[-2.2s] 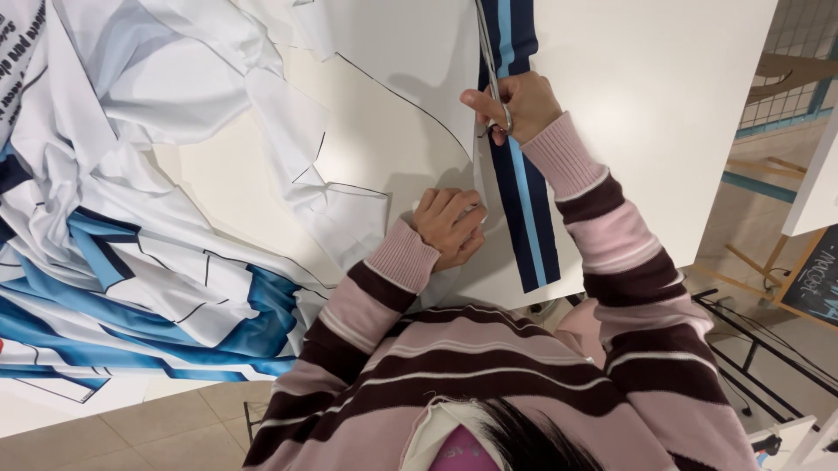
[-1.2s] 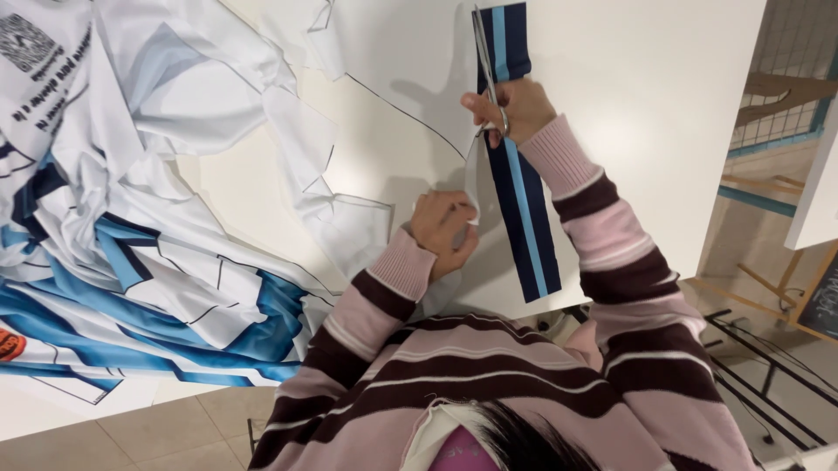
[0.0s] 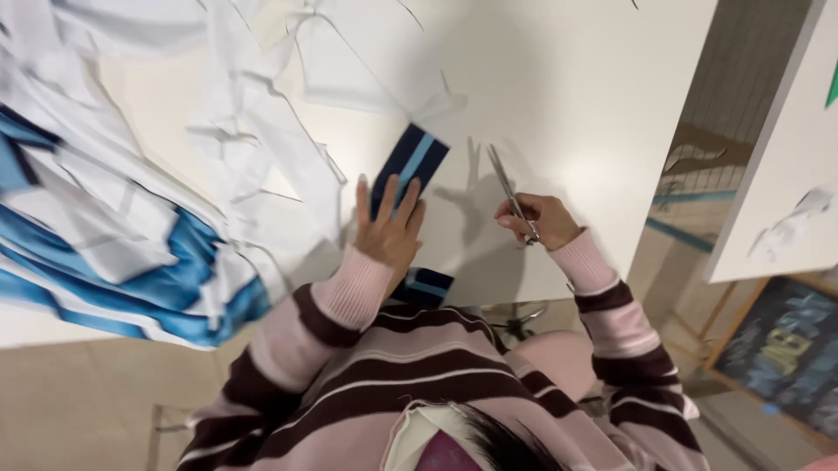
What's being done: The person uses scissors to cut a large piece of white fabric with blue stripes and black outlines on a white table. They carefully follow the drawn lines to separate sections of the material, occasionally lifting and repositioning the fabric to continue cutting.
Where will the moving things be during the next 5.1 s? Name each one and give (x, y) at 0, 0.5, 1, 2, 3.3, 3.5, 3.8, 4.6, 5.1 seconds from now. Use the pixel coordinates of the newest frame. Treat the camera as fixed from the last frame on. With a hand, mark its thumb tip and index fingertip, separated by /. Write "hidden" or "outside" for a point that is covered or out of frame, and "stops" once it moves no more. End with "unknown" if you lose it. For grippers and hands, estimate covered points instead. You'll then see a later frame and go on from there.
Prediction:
metal scissors: (512, 199) (432, 192) (435, 188) (439, 183) (432, 166) (433, 167) (426, 159) (459, 159) (465, 116)
navy fabric strip with light blue stripe: (399, 190) (327, 195) (329, 181) (338, 180) (338, 179) (337, 180) (338, 181) (333, 164) (357, 221)
left hand: (421, 236)/(427, 189) (397, 208)/(384, 172) (406, 193)/(401, 164) (413, 192)/(406, 189) (409, 193)/(412, 183) (410, 192)/(413, 178) (413, 193)/(414, 171) (385, 212)/(385, 173) (385, 195)/(377, 191)
right hand: (498, 219)/(499, 218) (439, 217)/(448, 217) (437, 224)/(449, 222) (438, 219)/(453, 219) (428, 200)/(449, 199) (429, 200)/(450, 200) (424, 194)/(445, 195) (454, 193)/(467, 178) (476, 154)/(476, 124)

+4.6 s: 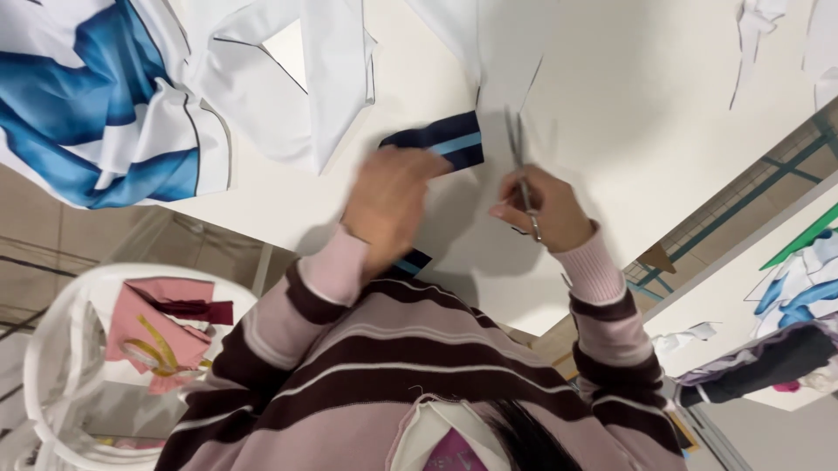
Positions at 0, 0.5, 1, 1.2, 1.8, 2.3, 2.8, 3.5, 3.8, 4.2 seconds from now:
metal scissors: (521, 181) (551, 141) (811, 392) (811, 392) (811, 392) (811, 392) (811, 392) (732, 246) (802, 286) outside
navy fabric strip with light blue stripe: (412, 147) (416, 209) (487, 267) (498, 325) (508, 354) hidden hidden hidden hidden hidden
white fabric scraps: (487, 39) (487, 39) (487, 39) (487, 39) (487, 39) (487, 39) (487, 39) (658, 193) (669, 186) outside
left hand: (423, 205)/(448, 168) (440, 194)/(429, 183) (600, 239)/(619, 219) (544, 334)/(555, 328) (475, 393)/(493, 396) (460, 335)/(481, 336) (455, 183)/(483, 136) (536, 167)/(583, 147) (501, 201)/(545, 187) (741, 40)/(776, 46)
right hand: (493, 208)/(508, 195) (523, 171)/(544, 144) (401, 344)/(394, 337) (432, 363)/(422, 355) (514, 361)/(516, 350) (506, 343)/(507, 343) (611, 200)/(643, 198) (587, 190)/(590, 192) (543, 188)/(591, 170) (687, 141)/(709, 133)

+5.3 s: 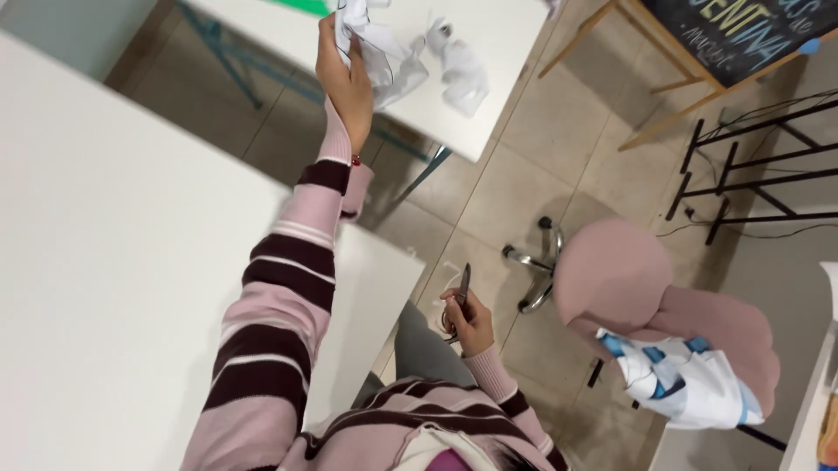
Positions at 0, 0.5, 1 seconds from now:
metal scissors: (461, 298) (464, 91) (422, 152)
white fabric scraps: (373, 46) (399, 97) (330, 97)
left hand: (354, 41)/(346, 16) (431, 139)/(409, 83) (330, 108)/(301, 64)
right hand: (451, 294)/(446, 291) (449, 136)/(448, 121) (416, 149)/(422, 139)

